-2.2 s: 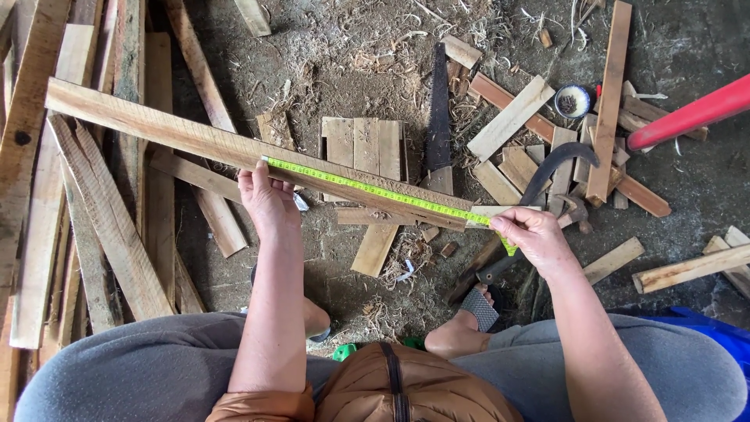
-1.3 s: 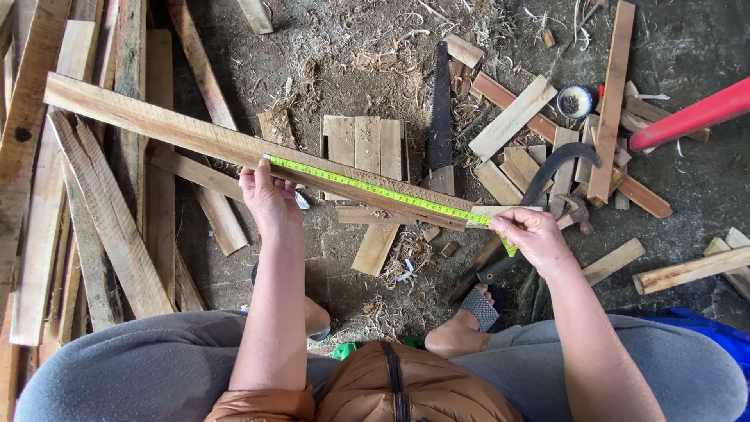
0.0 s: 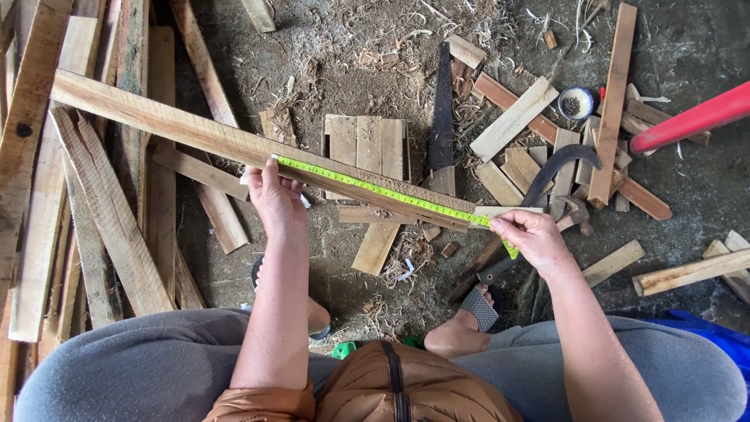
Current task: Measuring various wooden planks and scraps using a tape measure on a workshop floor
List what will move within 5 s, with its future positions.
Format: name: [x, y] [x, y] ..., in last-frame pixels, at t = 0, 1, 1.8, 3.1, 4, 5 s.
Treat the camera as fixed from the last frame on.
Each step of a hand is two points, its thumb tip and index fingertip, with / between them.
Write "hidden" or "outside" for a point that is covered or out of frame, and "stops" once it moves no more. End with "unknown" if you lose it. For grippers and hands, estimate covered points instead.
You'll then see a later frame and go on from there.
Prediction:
long wooden plank: [275, 156] [371, 175] [380, 185] [391, 223] [399, 225] [399, 225]
yellow measuring tape: [396, 195] [406, 202] [416, 242] [369, 186] [380, 177] [382, 211]
left hand: [269, 159]/[260, 163] [385, 193]/[374, 186] [399, 213]/[394, 186] [387, 208]/[384, 178] [394, 204]/[407, 198] [390, 189]/[379, 156]
right hand: [489, 223]/[492, 232] [414, 213]/[416, 205] [416, 186]/[414, 173] [316, 113]/[332, 130] [331, 103]/[355, 105] [327, 110]/[337, 105]

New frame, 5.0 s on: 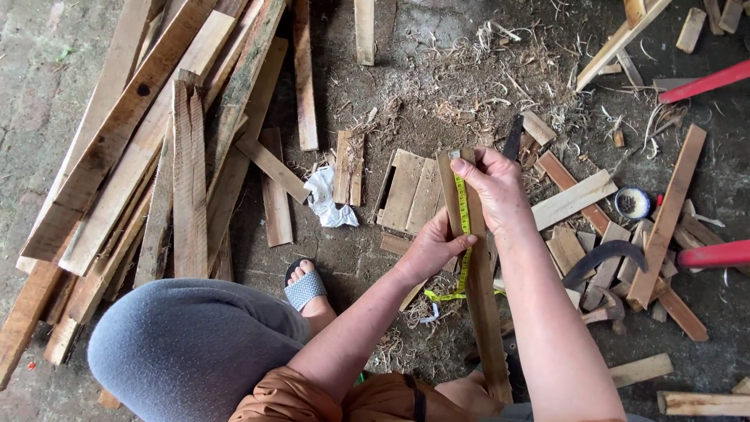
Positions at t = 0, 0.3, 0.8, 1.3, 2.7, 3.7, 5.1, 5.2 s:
long wooden plank: [478, 275] [476, 273] [452, 249] [422, 217] [431, 226] [433, 226] [429, 233] [428, 235]
yellow measuring tape: [465, 258] [461, 258] [440, 241] [429, 227] [420, 226] [428, 224] [423, 232] [425, 234]
left hand: [473, 241]/[472, 209] [465, 235]/[465, 222] [443, 214]/[441, 203] [391, 173]/[390, 162] [382, 176]/[373, 168] [397, 183]/[390, 172] [396, 187]/[389, 176] [394, 188]/[388, 177]
right hand: [449, 160]/[456, 158] [445, 172]/[457, 164] [437, 262]/[449, 261] [477, 271]/[477, 273] [468, 272]/[470, 268] [471, 262]/[469, 258] [458, 268]/[462, 259] [458, 268]/[462, 258]

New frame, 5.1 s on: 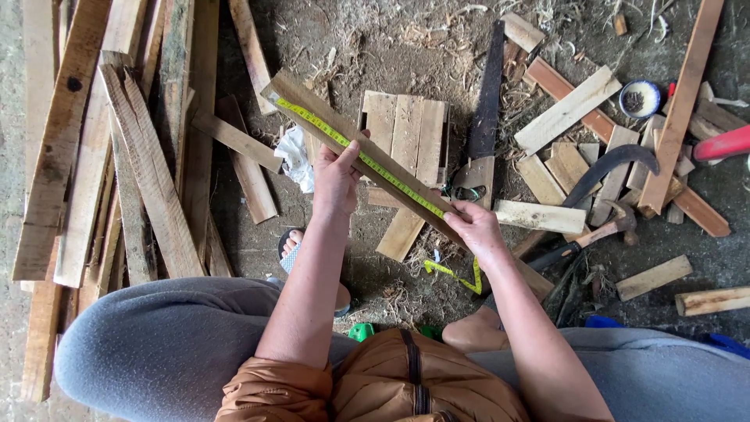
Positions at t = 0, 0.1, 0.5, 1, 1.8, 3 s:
long wooden plank: [404, 185] [404, 187] [402, 183] [398, 182] [433, 147] [384, 145]
yellow measuring tape: [398, 185] [401, 187] [402, 186] [403, 190] [441, 182] [413, 187]
left hand: [355, 143]/[345, 131] [353, 144]/[344, 133] [365, 145]/[357, 132] [368, 147]/[361, 134] [442, 203]/[441, 195] [402, 181]/[401, 176]
right hand: [444, 215]/[448, 203] [444, 215]/[448, 203] [439, 216]/[445, 206] [430, 221]/[437, 211] [446, 202]/[453, 199] [431, 224]/[440, 225]

